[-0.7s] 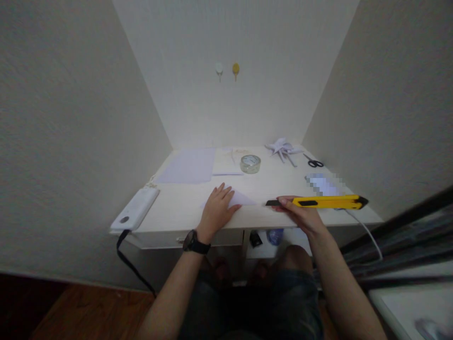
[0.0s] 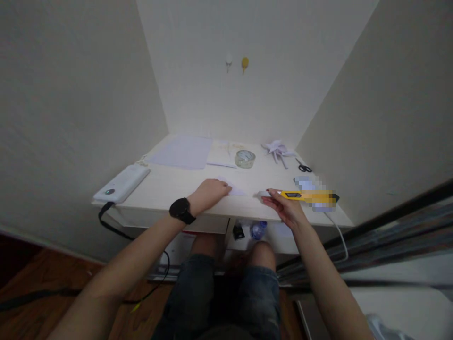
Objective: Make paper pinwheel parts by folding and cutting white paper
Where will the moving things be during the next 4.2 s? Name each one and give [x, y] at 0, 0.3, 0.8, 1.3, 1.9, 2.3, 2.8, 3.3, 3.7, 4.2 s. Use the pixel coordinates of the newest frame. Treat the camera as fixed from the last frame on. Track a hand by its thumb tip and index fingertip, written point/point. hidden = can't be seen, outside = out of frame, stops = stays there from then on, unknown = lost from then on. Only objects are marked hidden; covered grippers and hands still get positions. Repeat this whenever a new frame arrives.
yellow utility knife: [300, 195] [303, 198] [280, 189] [279, 187] [280, 188] [281, 187] [285, 190] stops
folded white paper triangle: [228, 189] [221, 185] [232, 190] [231, 194] stops
left hand: [226, 194]/[227, 194] [222, 194]/[222, 196] [226, 195]/[233, 193] [235, 198]/[234, 189] [236, 199]/[233, 194] [234, 194]/[231, 194] [238, 190]/[234, 192] [238, 200]/[242, 198] [237, 200]/[239, 200] [235, 200]/[239, 202]
right hand: [271, 192]/[270, 192] [270, 194]/[270, 193] [253, 180]/[254, 179] [251, 181]/[253, 180] [252, 182]/[254, 181] [254, 180]/[256, 179] [261, 177]/[261, 177] [257, 183]/[256, 182] [253, 193]/[254, 191] [251, 194]/[251, 193]

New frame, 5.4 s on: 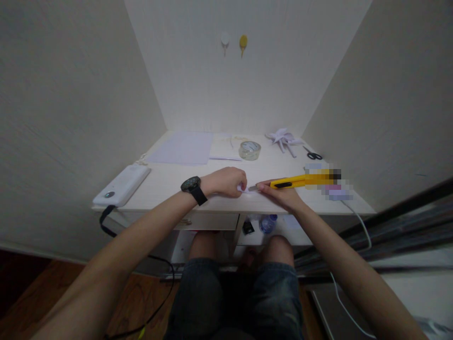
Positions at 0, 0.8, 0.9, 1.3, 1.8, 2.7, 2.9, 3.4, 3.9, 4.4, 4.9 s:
folded white paper triangle: [239, 190] [240, 190] [239, 190] [239, 190] [232, 194] [230, 187] stops

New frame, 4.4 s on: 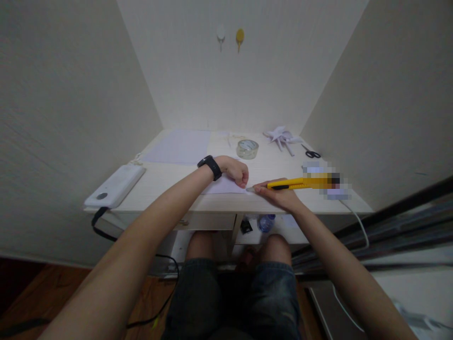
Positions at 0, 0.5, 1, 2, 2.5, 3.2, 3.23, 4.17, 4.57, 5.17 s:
yellow utility knife: [292, 183] [293, 187] [292, 199] [316, 189] [304, 182] [285, 174] [285, 174] [304, 182] stops
folded white paper triangle: [226, 187] [226, 188] [225, 189] [227, 186] [229, 169] [233, 191] [233, 191] [237, 189] [240, 189] [242, 191]
left hand: [241, 188]/[241, 189] [241, 188]/[242, 190] [242, 191]/[241, 191] [248, 177]/[247, 177] [226, 155]/[223, 151] [238, 175]/[241, 177] [239, 178]/[242, 179] [243, 194]/[245, 190] [242, 194]/[245, 192] [246, 196]/[247, 194]
right hand: [255, 188]/[253, 189] [254, 189]/[253, 191] [254, 191]/[251, 191] [276, 176]/[277, 175] [269, 176]/[270, 176] [252, 182]/[251, 180] [252, 182]/[251, 180] [266, 182]/[266, 181] [265, 187]/[264, 183] [268, 183]/[267, 181]

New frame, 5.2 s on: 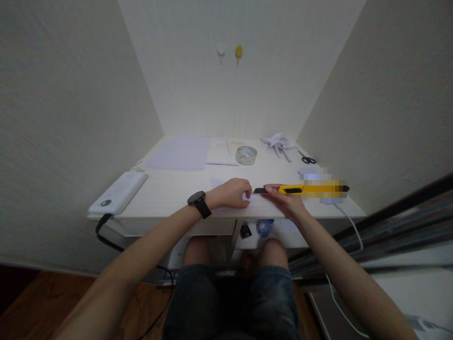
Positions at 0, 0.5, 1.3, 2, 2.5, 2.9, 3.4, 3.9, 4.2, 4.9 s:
right hand: [268, 189]/[266, 187] [265, 191]/[264, 189] [271, 189]/[269, 187] [269, 193]/[266, 191] [265, 194]/[263, 192] [264, 194]/[263, 192] [268, 191]/[267, 191] [265, 193]/[264, 191] [261, 198]/[259, 197] [260, 198]/[257, 198]

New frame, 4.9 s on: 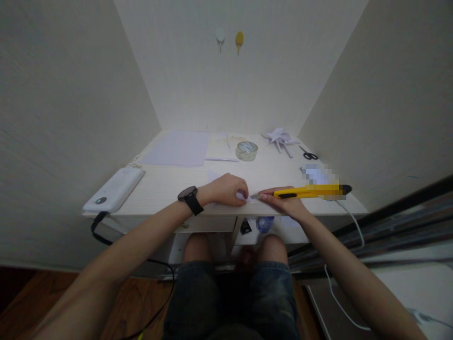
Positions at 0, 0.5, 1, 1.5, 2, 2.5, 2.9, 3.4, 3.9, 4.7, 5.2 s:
yellow utility knife: [301, 192] [301, 192] [302, 193] [302, 195] [302, 198] [303, 198] [304, 199] [296, 210] [313, 191] [306, 185] [298, 172]
folded white paper triangle: [239, 196] [239, 196] [242, 195] [230, 194] [230, 195] [229, 195] [228, 196] [226, 196] [232, 190] [243, 182] [241, 187]
left hand: [242, 201]/[245, 201] [242, 201]/[246, 201] [242, 202]/[246, 195] [246, 196]/[247, 193] [246, 196]/[245, 197] [246, 196]/[245, 197] [246, 196]/[244, 198] [245, 197]/[243, 198] [250, 175]/[246, 178] [248, 180]/[244, 175] [238, 174]/[227, 158]
right hand: [261, 195]/[258, 195] [260, 195]/[258, 195] [260, 196]/[258, 196] [260, 196]/[258, 197] [260, 196]/[258, 197] [260, 197]/[258, 198] [260, 198]/[258, 198] [258, 203]/[253, 201] [276, 182]/[276, 181] [270, 182]/[270, 180] [266, 176]/[265, 174]

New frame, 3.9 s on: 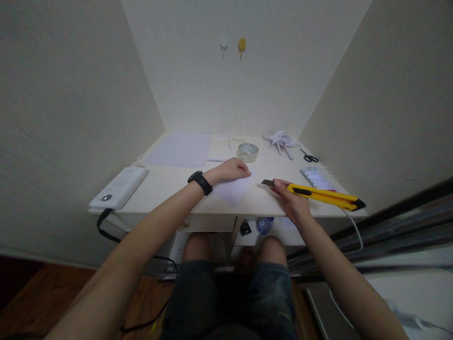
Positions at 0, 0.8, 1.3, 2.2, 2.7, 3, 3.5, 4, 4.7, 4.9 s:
yellow utility knife: [311, 193] [304, 186] [296, 174] [298, 181] [307, 184] [305, 185] [303, 186] [301, 189] [298, 191] [298, 191]
folded white paper triangle: [232, 190] [243, 182] [241, 188] [253, 201] [246, 200] [248, 201] [239, 204] stops
left hand: [250, 176]/[246, 179] [248, 181]/[244, 175] [238, 175]/[228, 159] [249, 195]/[247, 186] [244, 191]/[245, 187] [246, 193]/[247, 189] [241, 195]/[244, 193] stops
right hand: [275, 183]/[275, 182] [269, 183]/[270, 181] [265, 177]/[264, 175] [268, 182]/[267, 181] [275, 178]/[277, 177] [271, 181]/[272, 180] [268, 183]/[268, 181] [263, 189]/[261, 189] [259, 192]/[258, 192] [259, 192]/[257, 192]

